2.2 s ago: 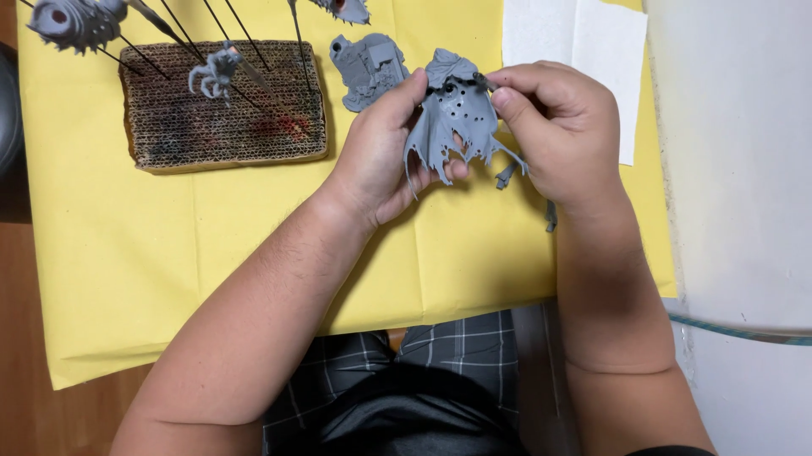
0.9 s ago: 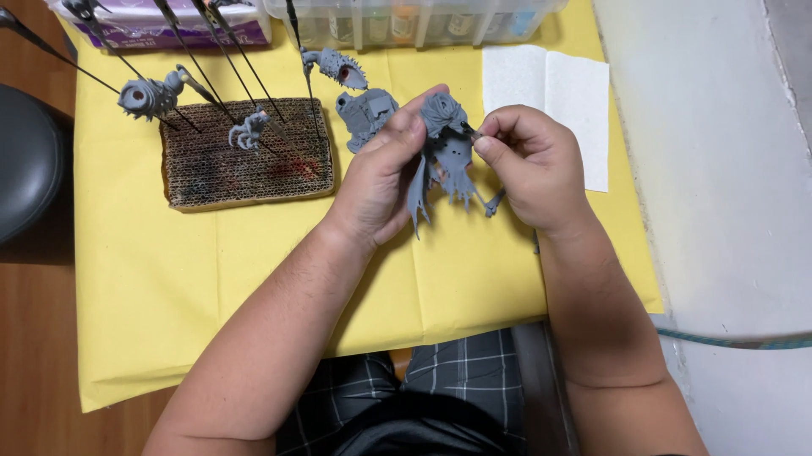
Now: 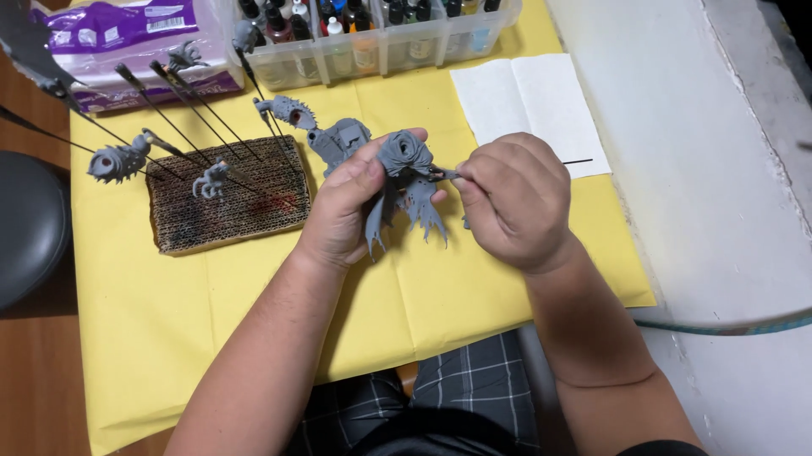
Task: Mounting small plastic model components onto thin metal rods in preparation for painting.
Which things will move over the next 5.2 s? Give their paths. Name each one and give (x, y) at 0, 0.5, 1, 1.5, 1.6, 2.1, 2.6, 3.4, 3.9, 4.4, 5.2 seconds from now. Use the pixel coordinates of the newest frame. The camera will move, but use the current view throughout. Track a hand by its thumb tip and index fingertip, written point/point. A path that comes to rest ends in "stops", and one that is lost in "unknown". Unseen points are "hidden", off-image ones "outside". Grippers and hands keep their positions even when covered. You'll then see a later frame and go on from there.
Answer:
gray tattered cloak model piece: (406, 184) (407, 184) (410, 182) (397, 169) (398, 170) (401, 171) (402, 167) (403, 162) (406, 162) (506, 106) (528, 52)
thin metal rod with clip: (507, 168) (511, 163) (513, 160) (509, 158) (500, 157) (504, 153) (496, 160) (456, 157) (456, 161) (475, 151) (508, 135)
left hand: (386, 165)/(417, 135) (390, 167)/(423, 136) (404, 181)/(418, 136) (409, 179)/(402, 121) (412, 182)/(403, 123) (418, 185)/(407, 129) (425, 188)/(407, 127) (416, 181)/(406, 120) (421, 186)/(410, 123) (377, 154)/(401, 116) (416, 175)/(422, 144)
right hand: (463, 170)/(460, 170) (460, 162)/(455, 163) (454, 156)/(447, 156) (468, 148)/(461, 148) (462, 149)/(457, 147) (453, 152)/(452, 157) (453, 160)/(453, 164) (455, 161)/(443, 162) (454, 162)/(445, 162) (555, 100)/(549, 94) (556, 94)/(548, 92)

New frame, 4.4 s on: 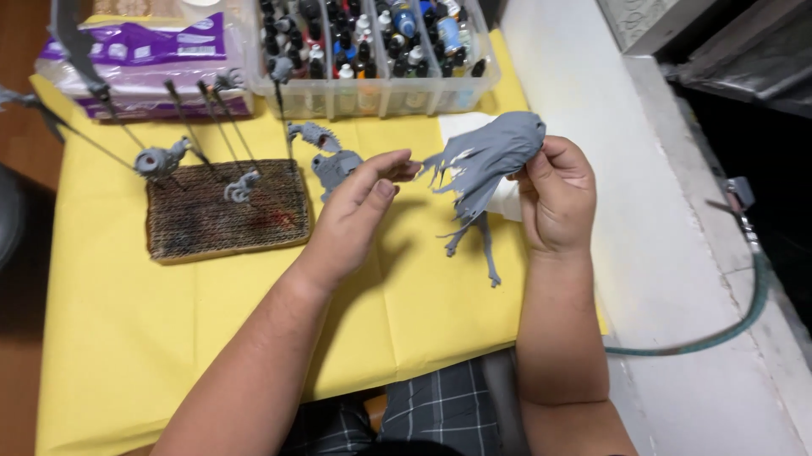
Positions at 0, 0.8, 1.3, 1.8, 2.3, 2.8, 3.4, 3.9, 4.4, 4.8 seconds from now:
gray tattered cloak model piece: (490, 155) (510, 114) (486, 102) (457, 132) (423, 140) (409, 138) stops
thin metal rod with clip: (462, 189) (491, 178) (466, 187) (436, 191) (396, 202) (373, 198) stops
gray model legs piece: (476, 234) (476, 234) (476, 234) (476, 234) (476, 234) (476, 234) (476, 234) (476, 234) (470, 243) (447, 212)
white paper towel: (488, 165) (488, 165) (488, 165) (488, 165) (488, 165) (488, 165) (488, 165) (528, 150) (535, 172) (535, 172)
left hand: (388, 182)/(408, 153) (415, 203)/(421, 178) (410, 201)/(417, 183) (430, 217)/(426, 205) (399, 217)/(392, 216) (378, 206)/(370, 206) (427, 230)/(403, 241) (445, 281)/(432, 280) (419, 312)/(423, 302) (344, 351)/(346, 341)
right hand: (533, 153)/(528, 148) (533, 148)/(528, 146) (484, 162)/(483, 156) (443, 173)/(443, 167) (430, 180)/(421, 169) (555, 142)/(547, 129) (557, 151)/(595, 130) (520, 181)/(530, 170) (483, 262)/(495, 254) (448, 220)/(451, 213)

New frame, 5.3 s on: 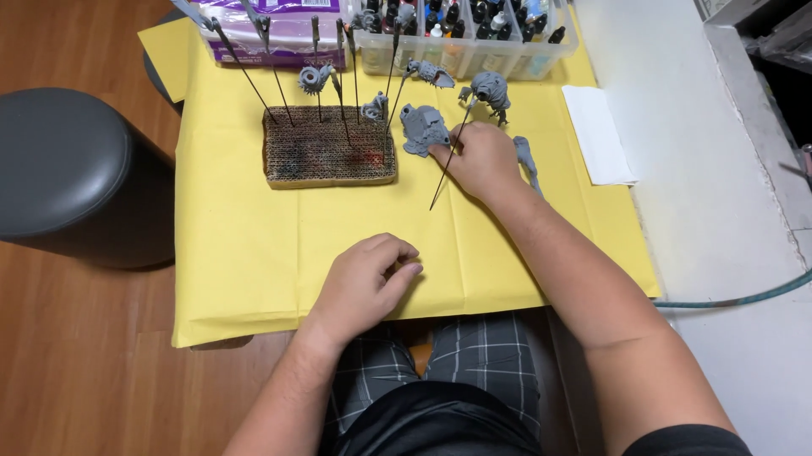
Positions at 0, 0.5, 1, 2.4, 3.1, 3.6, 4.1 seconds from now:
gray rocky model base: (425, 130) (463, 150) (494, 176) (498, 176) (479, 237) (464, 247) (484, 186)
gray model legs piece: (525, 160) (525, 160) (525, 160) (525, 160) (525, 160) (525, 160) (544, 163)
left hand: (414, 265)/(416, 258) (416, 264)/(417, 256) (431, 251)/(427, 239) (484, 192)/(469, 188) (466, 245)/(450, 240) (457, 245)/(444, 239) (507, 205)/(503, 169)
right hand: (433, 150)/(454, 149) (473, 161)/(497, 169) (511, 182)/(525, 182) (560, 194)/(532, 176) unknown

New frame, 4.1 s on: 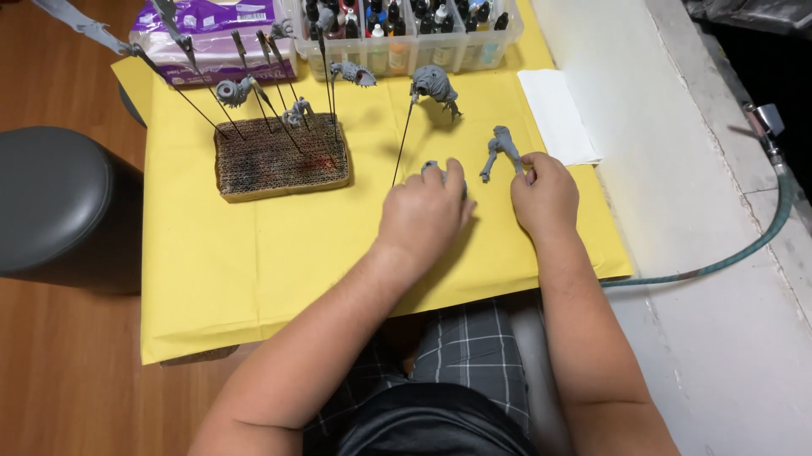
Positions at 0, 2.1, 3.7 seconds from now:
gray model legs piece: (504, 151) (496, 150) (483, 151)
left hand: (459, 196)/(449, 161) (436, 282)/(427, 283) (663, 367)/(615, 358)
right hand: (524, 179)/(524, 166) (520, 171)/(518, 164) (500, 175)/(504, 165)

